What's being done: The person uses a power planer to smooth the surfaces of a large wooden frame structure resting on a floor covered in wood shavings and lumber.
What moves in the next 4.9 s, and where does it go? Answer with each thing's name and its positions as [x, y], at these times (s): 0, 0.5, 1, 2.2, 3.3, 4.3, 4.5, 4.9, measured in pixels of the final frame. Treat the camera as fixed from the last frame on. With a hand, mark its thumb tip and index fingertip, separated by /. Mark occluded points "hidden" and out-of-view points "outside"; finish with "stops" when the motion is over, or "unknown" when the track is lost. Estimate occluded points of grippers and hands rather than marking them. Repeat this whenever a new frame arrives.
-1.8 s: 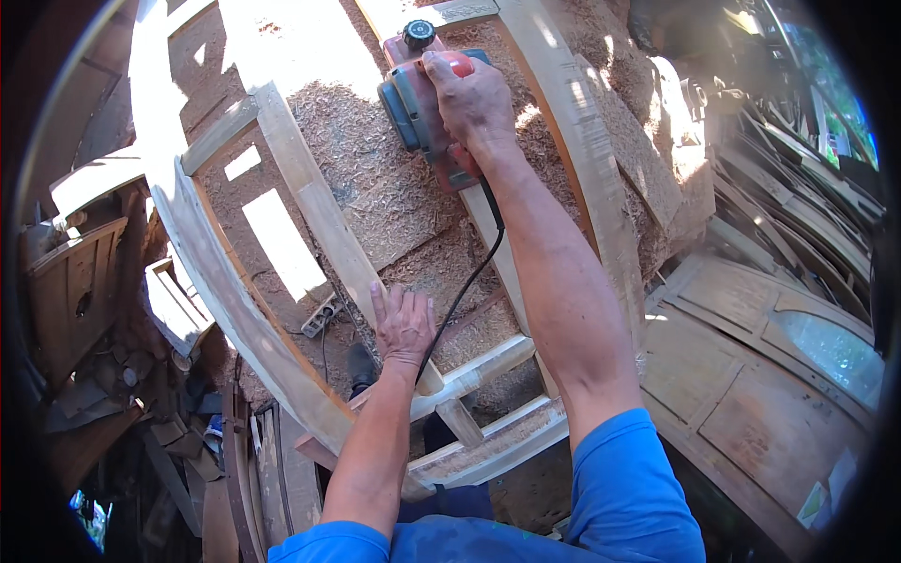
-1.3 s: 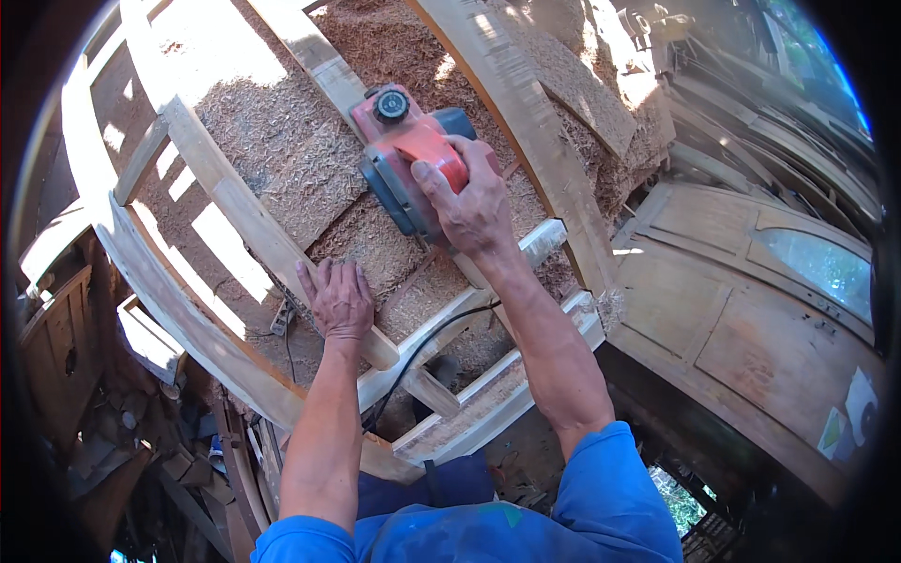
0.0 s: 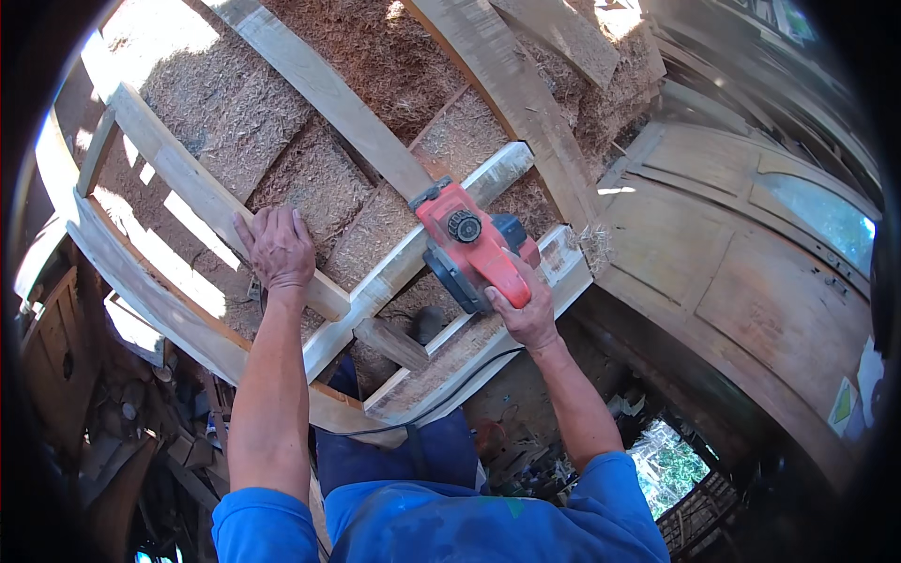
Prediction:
red and grey power planer: [473, 249] [430, 206] [356, 133] [448, 211] [304, 85] [521, 304] [528, 314] [482, 257]
black power cord: [453, 391] [430, 390] [398, 353] [416, 367] [326, 213] [455, 409] stops
right hand: [488, 291]/[506, 249] [438, 244]/[460, 199] [349, 145]/[378, 111] [488, 258]/[489, 208] outside [548, 354]/[551, 310] [555, 363]/[555, 321] [512, 302]/[519, 250]

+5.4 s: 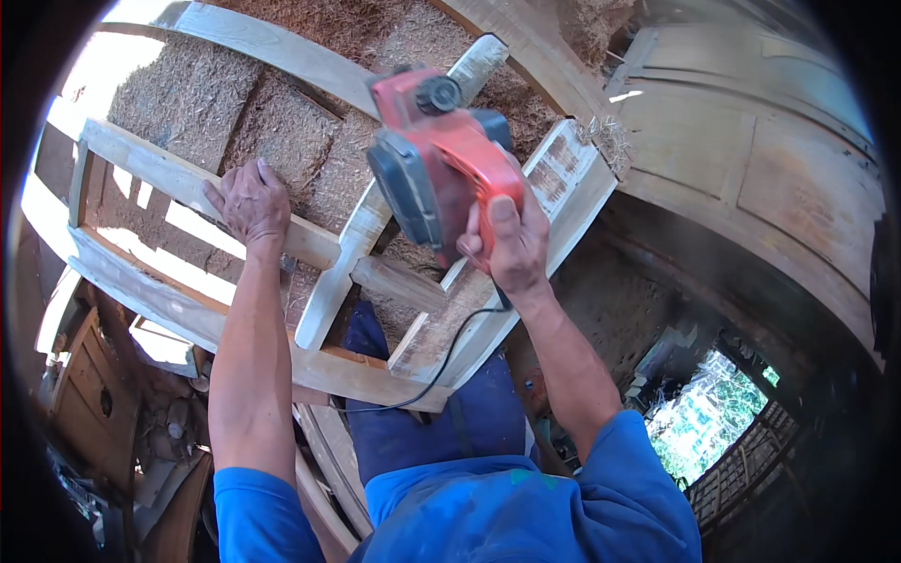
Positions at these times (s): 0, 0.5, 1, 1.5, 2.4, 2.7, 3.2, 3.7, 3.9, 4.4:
red and grey power planer: [439, 165] [441, 381] [447, 359] [523, 272] [604, 156] [538, 243] [422, 373] [516, 244] [552, 198] [579, 156]
black power cord: [441, 370] [416, 416] [402, 441] [451, 398] [496, 323] [492, 395] [485, 375] [476, 355] [508, 327] [544, 273]
left hand: [262, 162]/[260, 170] [268, 161]/[263, 171] [258, 159]/[250, 163] [255, 161]/[246, 164] [253, 163]/[243, 165] [257, 159]/[246, 160] [261, 154]/[250, 155] [262, 160]/[252, 162] stops
right hand: [498, 200]/[487, 158] [453, 421]/[452, 397] [447, 395]/[452, 378] [537, 289]/[529, 282] [641, 152]/[627, 153] [555, 265]/[560, 251] [418, 419]/[436, 397] [532, 262]/[543, 251] [576, 207]/[582, 202] [626, 157]/[610, 152]

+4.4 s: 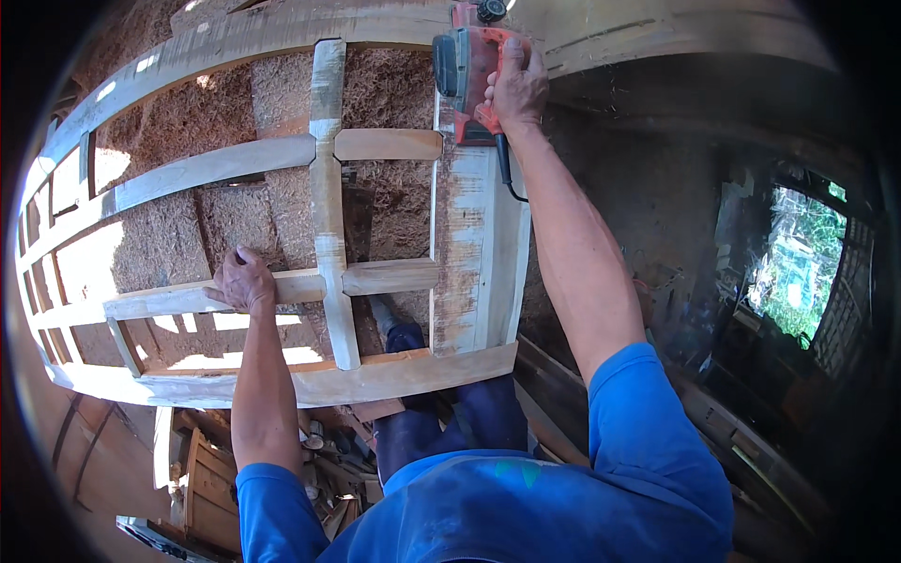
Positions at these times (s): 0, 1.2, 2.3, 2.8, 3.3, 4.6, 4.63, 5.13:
red and grey power planer: [473, 70] [451, 318] [481, 192] [438, 153] [404, 142] [492, 58] [497, 53] [477, 70]
black power cord: [514, 194] [446, 419] [527, 293] hidden hidden [559, 58] [558, 51] hidden
left hand: [242, 246]/[237, 252] [242, 240]/[235, 245] [409, 302]/[387, 303] [437, 265]/[433, 284] [435, 265]/[429, 288] [427, 266]/[424, 282] [425, 267]/[420, 281] [546, 279]/[531, 294]
right hand: [510, 41]/[504, 47] [465, 355]/[467, 327] [495, 200]/[499, 175] [460, 163]/[459, 125] [423, 157]/[412, 115] [543, 48]/[489, 30] [551, 38]/[498, 21] [532, 42]/[469, 44]

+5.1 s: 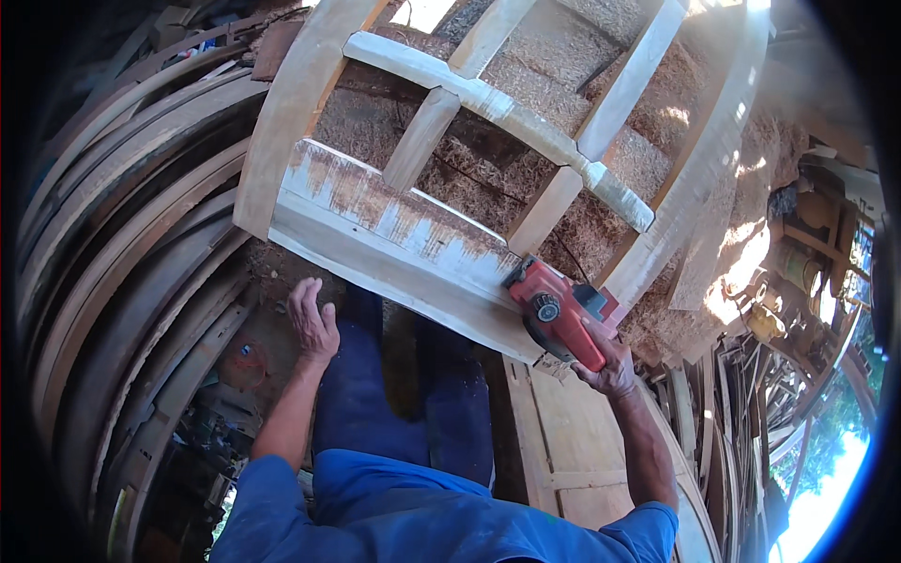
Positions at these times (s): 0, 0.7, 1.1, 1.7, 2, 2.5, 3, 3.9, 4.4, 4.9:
red and grey power planer: [559, 315] [467, 260] [401, 223] [320, 181] [360, 234] [641, 347] [587, 350] [511, 281] [388, 215] [283, 166]
black power cord: hidden hidden hidden [525, 292] [610, 344] [483, 409] [450, 429] [440, 400] [429, 398] [416, 388]
left hand: [330, 303]/[316, 280] [370, 356]/[348, 338] [367, 352]/[344, 333] [479, 323]/[472, 309] [613, 380]/[613, 357] [374, 354]/[373, 353] [361, 373]/[357, 369] [373, 362]/[367, 355] [371, 353]/[366, 346] [366, 349]/[364, 343]
right hand: [568, 369]/[584, 319] [476, 316]/[488, 257] [406, 277]/[419, 216] [309, 226]/[322, 180] [365, 302]/[387, 249] [642, 391]/[658, 370] [592, 399]/[601, 383] [523, 332]/[536, 282] [399, 259]/[409, 203] [278, 194]/[285, 144]

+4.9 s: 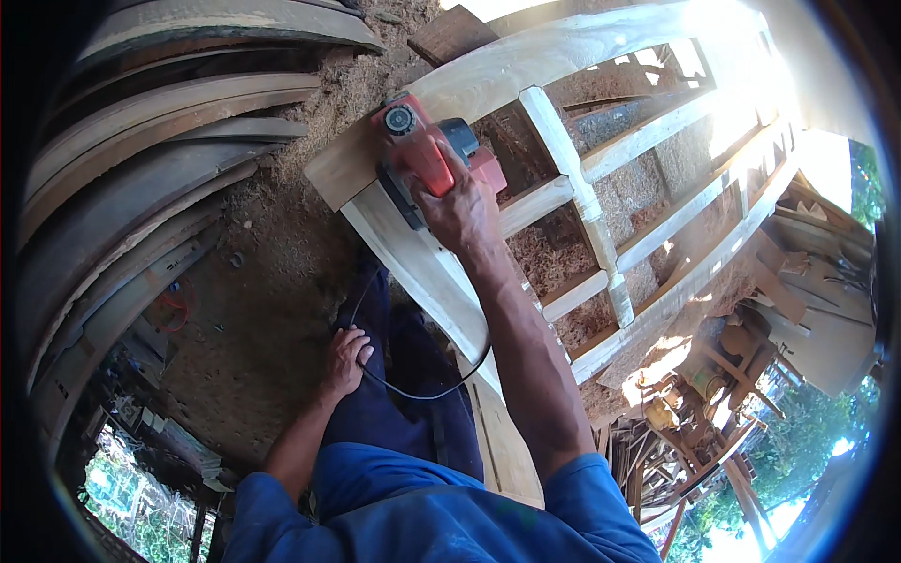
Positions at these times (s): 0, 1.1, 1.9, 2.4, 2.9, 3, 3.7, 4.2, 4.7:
red and grey power planer: [429, 159] [397, 104] [468, 277] [509, 231] [552, 203] [565, 197] [459, 269] [555, 212] [394, 309]
black power cord: [411, 397] [402, 382] [341, 341] [327, 322] [323, 338] [321, 341] [257, 308] [286, 337] [233, 233]
left hand: [370, 348]/[368, 341] [373, 347]/[373, 342] [328, 309]/[326, 306] [310, 289]/[308, 286] [301, 302]/[301, 297] [301, 302]/[301, 297] [248, 274]/[248, 274] [264, 302]/[264, 297] [249, 194]/[254, 194]
right hand: [412, 183]/[438, 139] [369, 124]/[402, 85] [446, 314]/[484, 308] [516, 254]/[527, 257] [580, 223]/[571, 222] [596, 222]/[582, 217] [449, 310]/[466, 297] [576, 237]/[567, 229] [366, 352]/[392, 336]

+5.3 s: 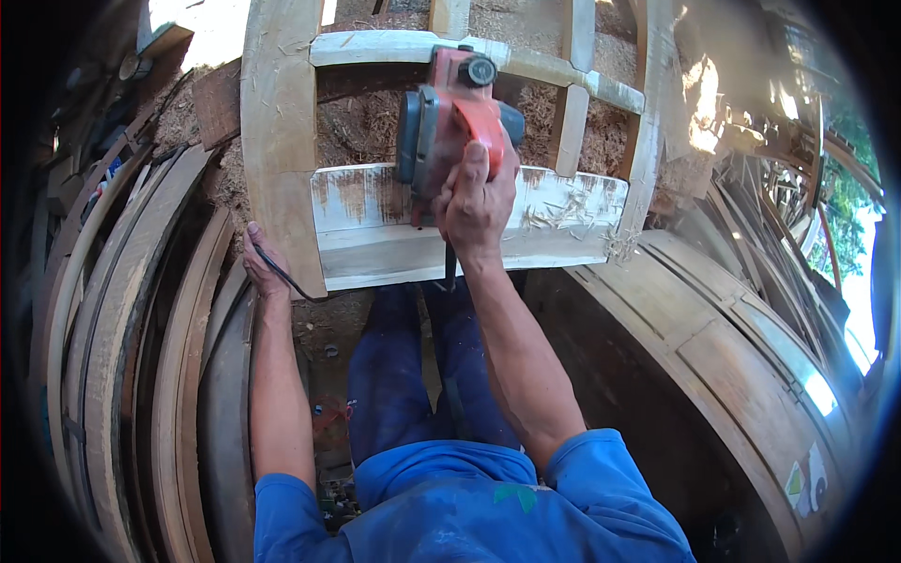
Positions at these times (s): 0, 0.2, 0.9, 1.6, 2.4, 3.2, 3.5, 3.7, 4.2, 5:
red and grey power planer: [455, 134] [457, 112] [428, 257] [441, 228] [451, 158] [443, 244] [457, 126] [454, 152] [403, 293] [441, 277]
black power cord: [303, 293] [313, 304] [328, 302] [302, 294] [343, 287] [336, 305] [352, 286] [357, 290] [314, 343] [332, 328]
left hand: [250, 222]/[258, 228] [247, 222]/[252, 226] [244, 216]/[253, 219] [249, 215]/[259, 224] [252, 216]/[261, 221] [249, 217]/[259, 225] [250, 217]/[262, 224] [257, 219]/[268, 223] [256, 304]/[265, 277] [287, 327]/[299, 309]
right hand: [475, 147]/[488, 130] [473, 113]/[483, 98] [423, 301]/[447, 263] [449, 261]/[475, 225] [466, 172]/[487, 144] [442, 284]/[468, 248] [474, 114]/[490, 98] [472, 150]/[489, 129] [404, 344]/[428, 308] [450, 318]/[469, 286]

